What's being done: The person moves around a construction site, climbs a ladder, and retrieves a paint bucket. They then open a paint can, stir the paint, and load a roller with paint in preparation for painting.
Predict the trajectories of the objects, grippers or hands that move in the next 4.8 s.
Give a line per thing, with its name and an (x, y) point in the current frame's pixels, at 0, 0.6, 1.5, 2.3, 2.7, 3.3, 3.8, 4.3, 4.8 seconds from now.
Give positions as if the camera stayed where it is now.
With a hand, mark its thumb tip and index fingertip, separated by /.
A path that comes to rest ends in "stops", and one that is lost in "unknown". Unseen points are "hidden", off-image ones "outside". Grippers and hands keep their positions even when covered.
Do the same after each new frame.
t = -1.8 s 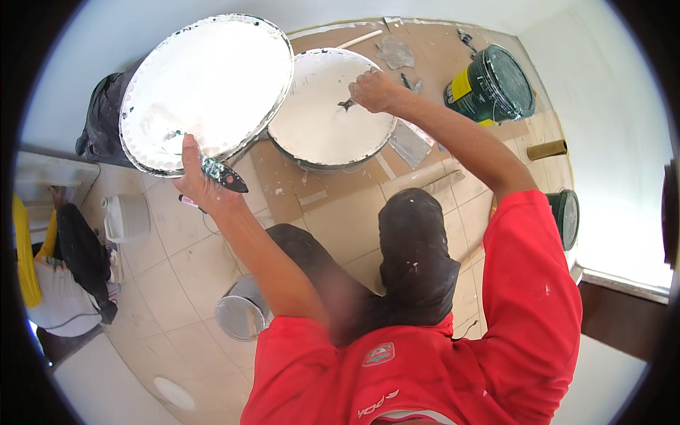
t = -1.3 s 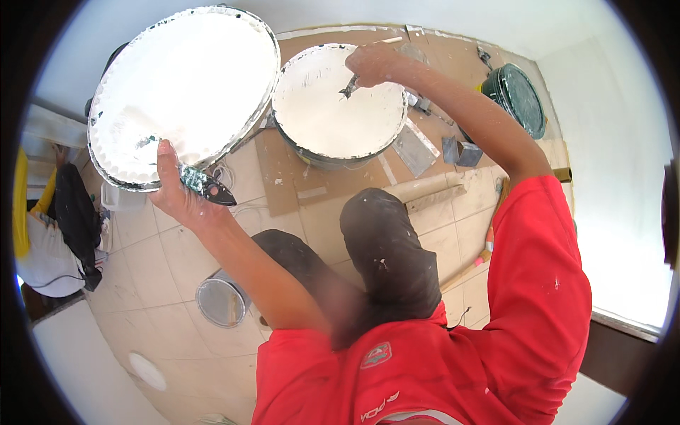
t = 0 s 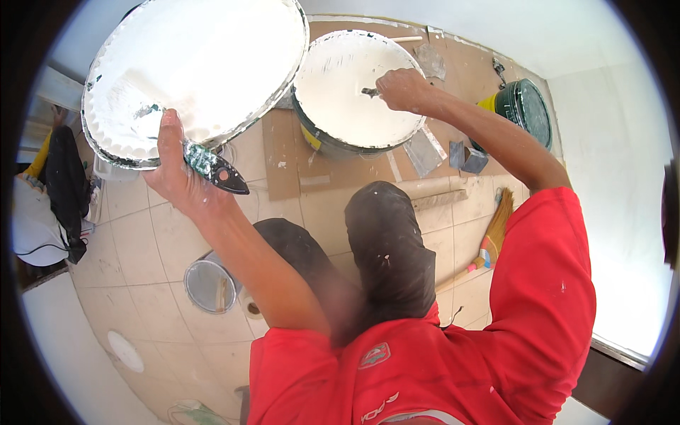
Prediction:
paintbrush with green and black handle: (194, 156) (195, 157) (201, 154) (202, 150) (207, 151) (210, 149) (209, 149) (214, 146) (213, 152)
paint roller with black handle: (371, 92) (370, 88) (383, 99) (375, 97) (394, 97) (372, 95) (384, 91) (384, 87) (390, 88)
left hand: (166, 115)/(160, 106) (173, 111)/(156, 104) (176, 110)/(155, 101) (178, 106)/(155, 95) (181, 104)/(155, 93) (192, 100)/(156, 87) (186, 102)/(157, 89) (195, 97)/(159, 87) (196, 99)/(157, 89)
right hand: (389, 93)/(389, 93) (400, 92)/(399, 88) (397, 102)/(405, 100) (391, 99)/(396, 98) (405, 100)/(416, 99) (395, 99)/(398, 99) (402, 95)/(404, 94) (400, 89)/(406, 90) (406, 88)/(411, 89)

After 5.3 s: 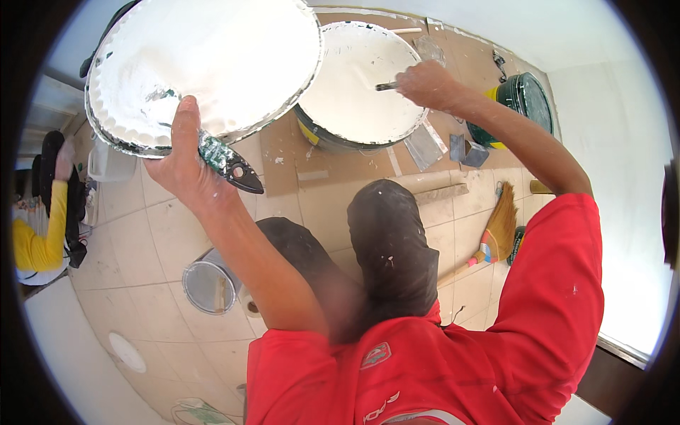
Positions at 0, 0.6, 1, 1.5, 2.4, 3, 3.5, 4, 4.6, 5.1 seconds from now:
round paint-covered bucket lid: (204, 69) (214, 67) (214, 69) (216, 65) (219, 49) (221, 47) (225, 56) (212, 60) (231, 54) (246, 53)
paintbrush with green and black handle: (209, 150) (212, 142) (211, 141) (211, 139) (195, 140) (196, 138) (214, 136) (207, 142) (216, 134) (209, 123)
paint roller with black handle: (385, 86) (359, 114) (374, 82) (352, 105) hidden hidden (353, 96) (357, 100) (392, 72) (413, 86)
left hand: (193, 97)/(160, 87) (197, 94)/(168, 84) (194, 94)/(168, 83) (197, 93)/(171, 85) (177, 97)/(177, 88) (188, 91)/(172, 86) (195, 88)/(183, 84) (183, 94)/(172, 87) (199, 88)/(187, 82) (214, 83)/(208, 81)
right hand: (405, 88)/(409, 87) (381, 114)/(387, 112) (398, 87)/(399, 91) (371, 108)/(375, 112) (356, 96)/(350, 92) (351, 93)/(348, 94) (365, 98)/(365, 100) (378, 100)/(380, 102) (420, 61)/(422, 54) (362, 308)/(348, 294)

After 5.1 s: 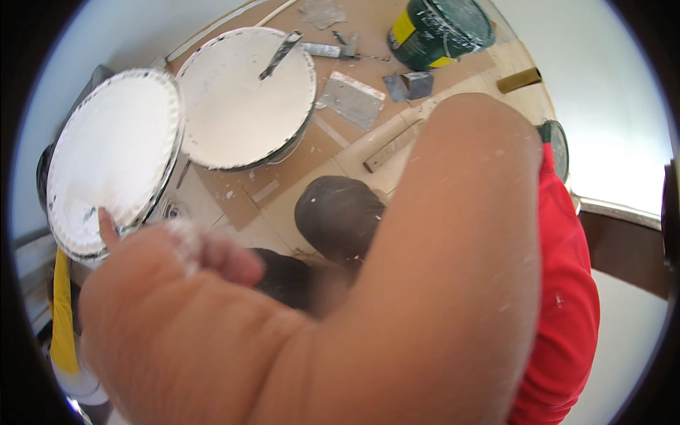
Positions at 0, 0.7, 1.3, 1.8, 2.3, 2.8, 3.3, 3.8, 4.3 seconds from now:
round paint-covered bucket lid: (115, 161) (111, 87) (112, 141) (113, 158) (122, 174) (125, 155) (110, 165) (98, 200) (99, 201)
paintbrush with green and black handle: (123, 231) (144, 218) (165, 206) (153, 188) (174, 10) (124, 147) (134, 236) (130, 263) (137, 256)
paint roller with black handle: (274, 63) (274, 63) (274, 63) (274, 63) (274, 63) (274, 63) (274, 63) (262, 92) (278, 101)
left hand: (104, 205)/(108, 198) (129, 157)/(116, 154) (122, 183)/(106, 182) (127, 219)/(123, 204) (105, 284)/(103, 234) (113, 247)/(121, 196) (108, 243)/(107, 223) (102, 264)/(98, 249) (109, 251)/(102, 240)
right hand: (304, 331)/(288, 321) (293, 342)/(273, 310) (234, 184)/(257, 123) (192, 192)/(188, 165) outside (158, 151)/(160, 124) (228, 60)/(220, 43) (269, 77)/(277, 73) (295, 94)/(300, 90)

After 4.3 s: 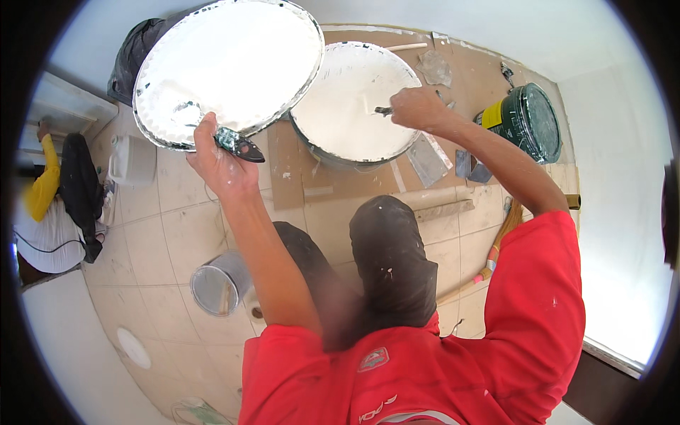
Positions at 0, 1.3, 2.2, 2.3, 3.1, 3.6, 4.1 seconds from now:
round paint-covered bucket lid: (228, 74) (234, 123) (276, 85) (277, 83) (263, 89) (257, 87) (257, 84)
paintbrush with green and black handle: (224, 138) (224, 195) (245, 169) stops
paint roller with black handle: (384, 110) (482, 21) outside outside (439, 24) outside (459, 2)
left hand: (207, 114)/(200, 105) (216, 174)/(206, 159) (228, 141)/(234, 114) (231, 142)/(235, 118) (230, 141)/(223, 118) stops
right hand: (401, 113)/(404, 113) (528, 38)/(535, 40) (551, 46)/(573, 42) (543, 63)/(560, 50) (499, 82)/(516, 73) (525, 67)/(538, 63) (517, 84)/(530, 80)

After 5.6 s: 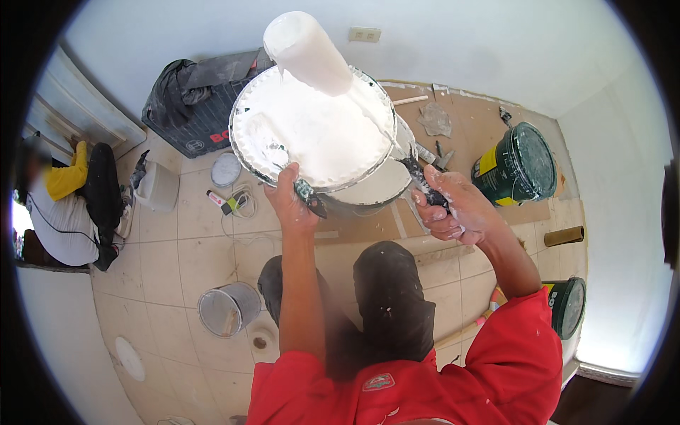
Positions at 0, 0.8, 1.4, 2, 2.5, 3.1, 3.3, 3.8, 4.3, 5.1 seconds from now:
paint roller with black handle: (408, 157) (408, 150) (410, 149) (408, 148) (404, 148) (410, 114) (417, 104) (427, 86) (428, 82) (423, 89)
right hand: (428, 168)/(427, 202) (435, 160)/(432, 194) (437, 160)/(434, 197) (437, 161)/(433, 197) (431, 164)/(433, 200) (436, 152)/(440, 158) (445, 144)/(454, 140) (459, 131)/(470, 125) (462, 125)/(476, 114) (453, 128)/(463, 131)

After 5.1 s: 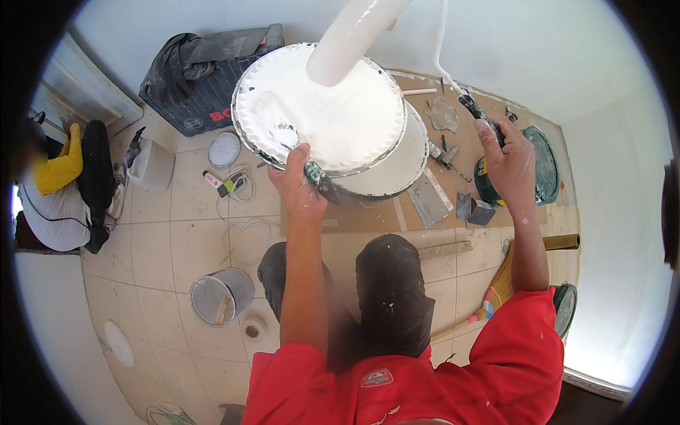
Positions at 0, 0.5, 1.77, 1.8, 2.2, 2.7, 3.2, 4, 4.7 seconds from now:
round paint-covered bucket lid: (319, 109) (275, 118) (268, 122) (266, 121) (260, 124) (324, 126) (323, 123) stops
paintbrush with green and black handle: (313, 172) (285, 170) (270, 185) (269, 185) (275, 177) (298, 182) stops
paint roller with black handle: (450, 81) (480, 106) (409, 144) (410, 143) (462, 101) (482, 47) (492, 52) (508, 48) (541, 37)
left hand: (304, 147)/(289, 128) (274, 149)/(251, 141) (257, 162)/(240, 143) (256, 162)/(238, 143) (264, 155)/(237, 142) (293, 158)/(284, 137) (292, 159)/(281, 136) (286, 157)/(280, 137) (286, 157)/(281, 137)
right hand: (479, 124)/(488, 128) (500, 144)/(497, 158) (427, 150)/(446, 163) (431, 149)/(449, 163) (500, 119)/(513, 140) (528, 87)/(537, 112) (536, 99)/(540, 119) (541, 100)/(549, 102) (564, 95)/(569, 91)

